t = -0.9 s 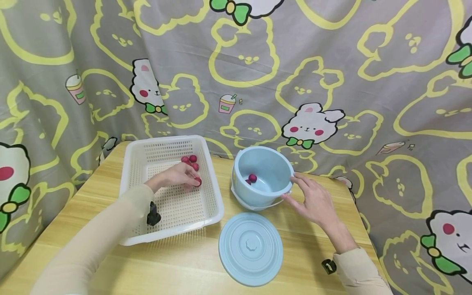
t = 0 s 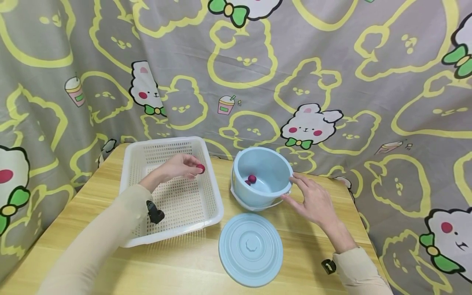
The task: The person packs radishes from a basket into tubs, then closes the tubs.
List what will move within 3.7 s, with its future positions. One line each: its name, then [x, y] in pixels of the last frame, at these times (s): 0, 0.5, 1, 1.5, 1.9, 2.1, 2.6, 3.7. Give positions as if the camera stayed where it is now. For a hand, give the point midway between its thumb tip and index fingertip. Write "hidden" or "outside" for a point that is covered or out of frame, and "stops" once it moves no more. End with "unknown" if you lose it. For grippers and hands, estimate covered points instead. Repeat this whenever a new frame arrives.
small red radish: [201, 169] [208, 162] [218, 160] [230, 159] [243, 161] [246, 162] [254, 164] [261, 184]
left hand: [201, 170] [208, 163] [219, 159] [231, 159] [244, 161] [248, 162] [255, 164] [265, 171]

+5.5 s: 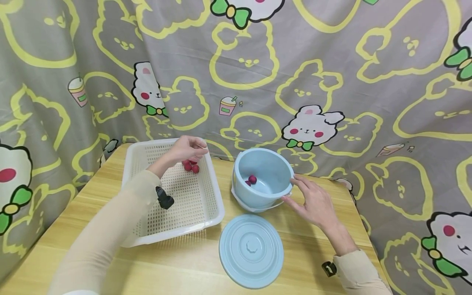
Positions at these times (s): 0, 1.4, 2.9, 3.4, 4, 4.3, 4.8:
small red radish: [187, 167] [187, 167] [187, 168] [191, 163] [200, 156] [208, 155] [221, 156]

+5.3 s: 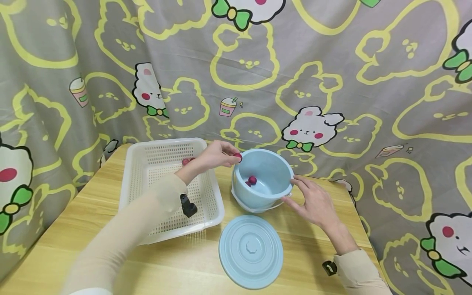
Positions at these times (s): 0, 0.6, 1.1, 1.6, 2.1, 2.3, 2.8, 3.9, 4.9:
small red radish: [237, 157] [251, 160] [259, 164] [264, 170] hidden hidden hidden hidden hidden
left hand: [240, 157] [254, 161] [262, 165] [266, 172] [265, 171] [262, 167] [246, 156] [205, 148] [193, 161]

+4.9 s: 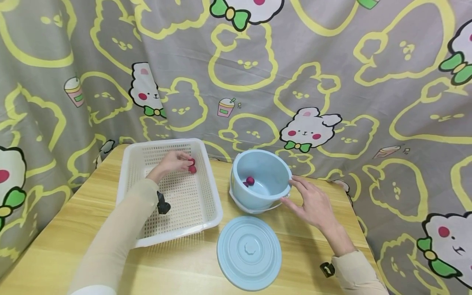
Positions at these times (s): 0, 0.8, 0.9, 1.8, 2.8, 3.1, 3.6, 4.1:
small red radish: [192, 170] [192, 170] [192, 170] [193, 171] [199, 161] [199, 158] [206, 154] [225, 155]
left hand: [191, 162] [191, 167] [192, 168] [194, 172] [200, 161] [201, 158] [207, 154] [227, 155]

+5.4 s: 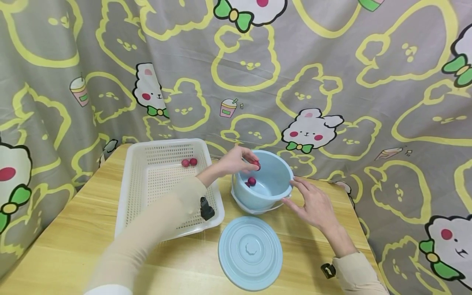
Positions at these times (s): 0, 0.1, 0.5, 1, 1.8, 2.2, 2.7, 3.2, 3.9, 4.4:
small red radish: [256, 165] [257, 166] [261, 170] [254, 189] stops
left hand: [259, 166] [260, 166] [264, 170] [264, 172] [253, 164] [237, 157] [215, 150] [199, 148] [185, 154] [182, 158]

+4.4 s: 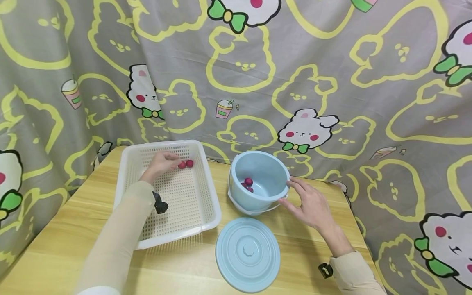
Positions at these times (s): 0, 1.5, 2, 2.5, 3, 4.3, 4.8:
small red radish: [181, 165] [182, 165] [184, 159] [193, 155] [209, 153] [249, 161] [257, 165]
left hand: [178, 160] [184, 166] [184, 159] [193, 154] [209, 153] [250, 162] [259, 166]

